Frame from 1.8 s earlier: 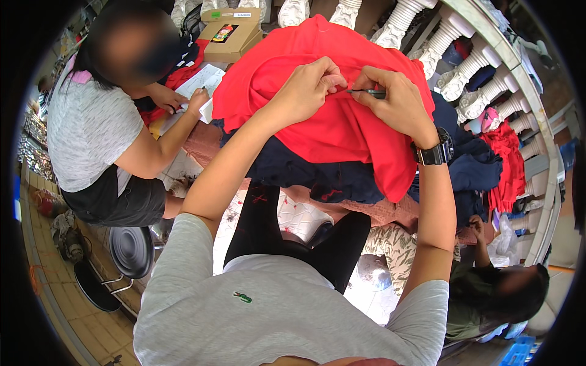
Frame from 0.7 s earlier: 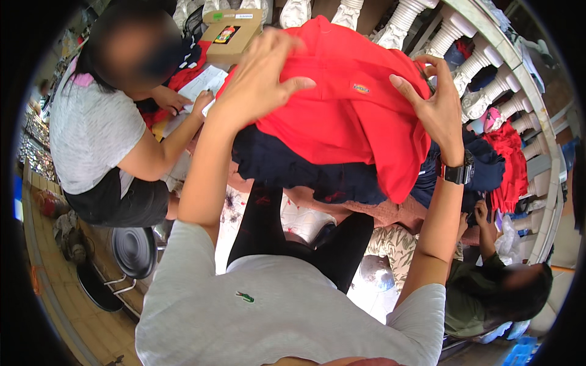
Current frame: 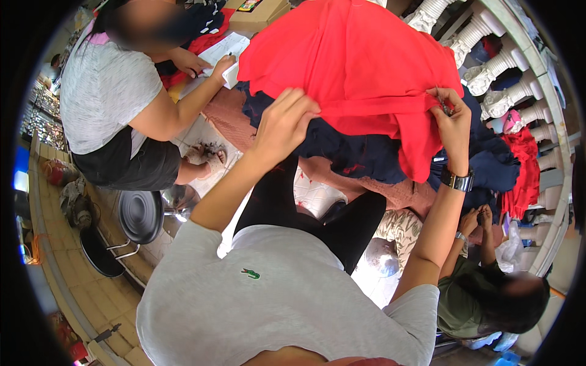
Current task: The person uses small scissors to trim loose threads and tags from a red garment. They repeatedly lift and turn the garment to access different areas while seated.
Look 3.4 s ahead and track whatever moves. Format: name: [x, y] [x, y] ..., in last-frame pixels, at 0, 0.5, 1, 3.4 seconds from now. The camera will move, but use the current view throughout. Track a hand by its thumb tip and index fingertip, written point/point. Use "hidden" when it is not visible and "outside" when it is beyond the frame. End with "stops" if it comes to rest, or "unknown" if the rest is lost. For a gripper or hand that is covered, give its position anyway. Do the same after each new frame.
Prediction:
red garment: [350, 71] [349, 76] [360, 68] [346, 101]
small black thread scissors: [445, 106] [444, 105] [456, 111] hidden
left hand: [313, 118]/[314, 110] [317, 143]/[312, 149] [366, 147]/[373, 99] [229, 8]/[249, 3]

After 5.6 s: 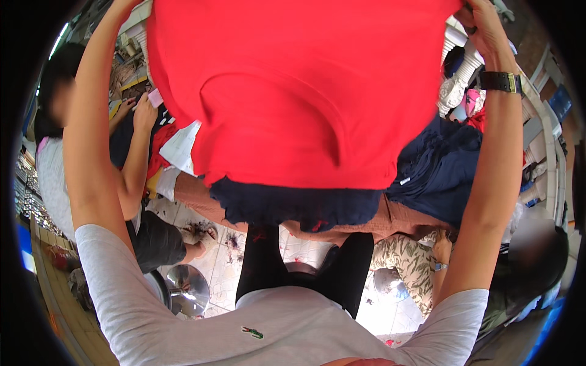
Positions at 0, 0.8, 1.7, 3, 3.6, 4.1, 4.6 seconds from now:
red garment: [298, 87] [311, 100] [304, 148] [309, 124] [302, 99] [305, 96] [305, 132]
small black thread scissors: hidden [422, 11] hidden [396, 18] [415, 1] [416, 13] [417, 23]
right hand: outside [403, 9]/[402, 2] [392, 148]/[386, 146] [382, 16]/[377, 14] [393, 5]/[387, 1] outside [395, 26]/[397, 20]

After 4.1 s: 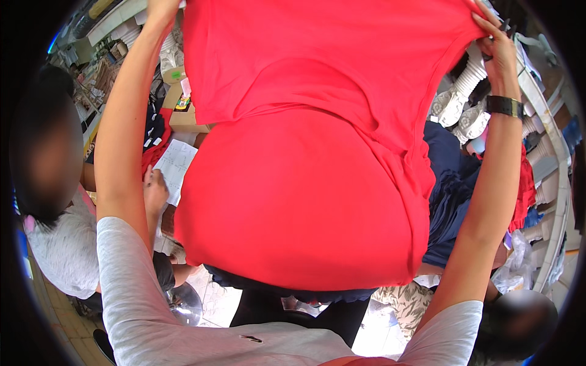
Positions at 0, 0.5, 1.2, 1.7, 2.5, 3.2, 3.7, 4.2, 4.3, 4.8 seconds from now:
red garment: [309, 137] [304, 177] [308, 203] [301, 207] [295, 348] [301, 238] [298, 248] [298, 237] stops
small black thread scissors: [461, 45] [457, 56] [436, 173] [452, 184] hidden [395, 289] [398, 272] [396, 295] [388, 294] [348, 287]
left hand: outside [217, 28]/[225, 26] [282, 127]/[291, 113] [347, 276]/[360, 260] unknown
right hand: [467, 20]/[464, 7] [431, 55]/[432, 46] [417, 158]/[423, 174] [432, 186]/[440, 176] unknown

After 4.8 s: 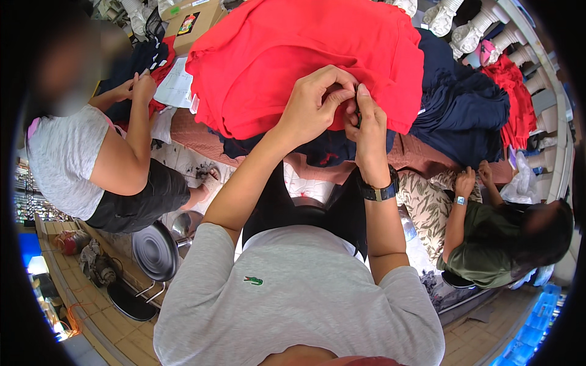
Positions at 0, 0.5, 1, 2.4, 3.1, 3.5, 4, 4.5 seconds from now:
small black thread scissors: [358, 112] [360, 111] [397, 101] [401, 99] [348, 121] [362, 116] [357, 115] [347, 108]
left hand: [347, 90]/[347, 90] [349, 110]/[347, 106] [347, 97]/[342, 84] [348, 95]/[349, 85] [342, 98]/[339, 101] [343, 98]/[340, 91] [334, 88]/[333, 92] [334, 88]/[332, 91]
right hand: [364, 86]/[349, 111] [365, 89]/[355, 114] [372, 84]/[377, 101] [393, 78]/[390, 101] [360, 104]/[338, 130] [374, 97]/[355, 126] [367, 98]/[348, 123] [352, 104]/[341, 122]

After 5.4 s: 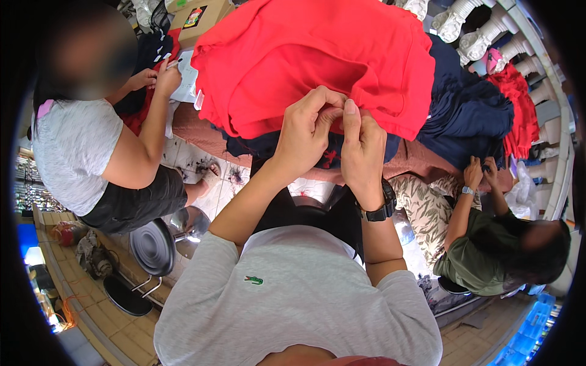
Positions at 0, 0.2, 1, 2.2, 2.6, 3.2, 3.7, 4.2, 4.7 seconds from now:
red garment: [313, 66] [315, 64] [312, 44] [313, 52] stops
small black thread scissors: hidden hidden [407, 83] [413, 109] [413, 110] [416, 110] [405, 132] [389, 122] [363, 107]
left hand: [337, 107]/[338, 105] [341, 115]/[342, 110] [336, 77]/[344, 77] [361, 90]/[359, 89] [359, 83]/[358, 91] [363, 88]/[358, 91] [358, 89]/[356, 96] [354, 98]/[354, 103] [352, 98]/[351, 102]
right hand: [349, 104]/[348, 130] [351, 104]/[345, 131] [390, 76]/[397, 67] [384, 91]/[405, 78] [382, 90]/[402, 79] [385, 89]/[404, 80] [384, 108]/[390, 123] [375, 110]/[371, 118] [371, 113]/[357, 130]

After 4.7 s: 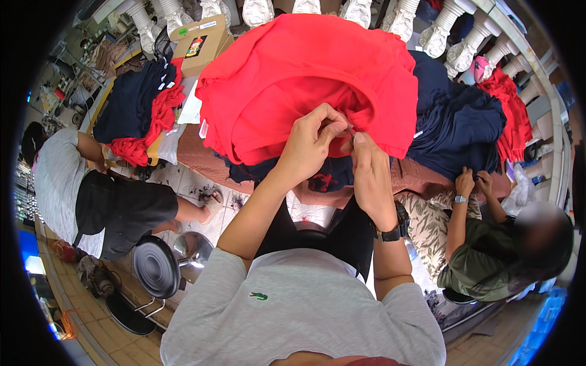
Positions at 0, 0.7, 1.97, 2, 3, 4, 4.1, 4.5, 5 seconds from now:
red garment: [308, 84] [306, 85] [307, 87] [306, 87] [304, 90] [297, 98] [296, 97] [291, 98] [298, 92]
small black thread scissors: [352, 131] [384, 129] [370, 130] [370, 130] [423, 132] [406, 140] [340, 155] [362, 123] [366, 133]
left hand: [342, 124]/[341, 127] [353, 135]/[346, 118] [340, 158]/[332, 145] [344, 149]/[334, 136] [304, 97]/[305, 79] [236, 145]/[230, 143] [224, 144]/[215, 139] [197, 127]/[182, 107] [307, 132]/[310, 126]
right hand: [359, 135]/[348, 153] [366, 119]/[367, 110] [378, 119]/[361, 128] [377, 117]/[360, 125] [386, 119]/[395, 98] [383, 120]/[393, 115] [320, 143]/[318, 127] [349, 126]/[340, 105] [348, 135]/[345, 123]

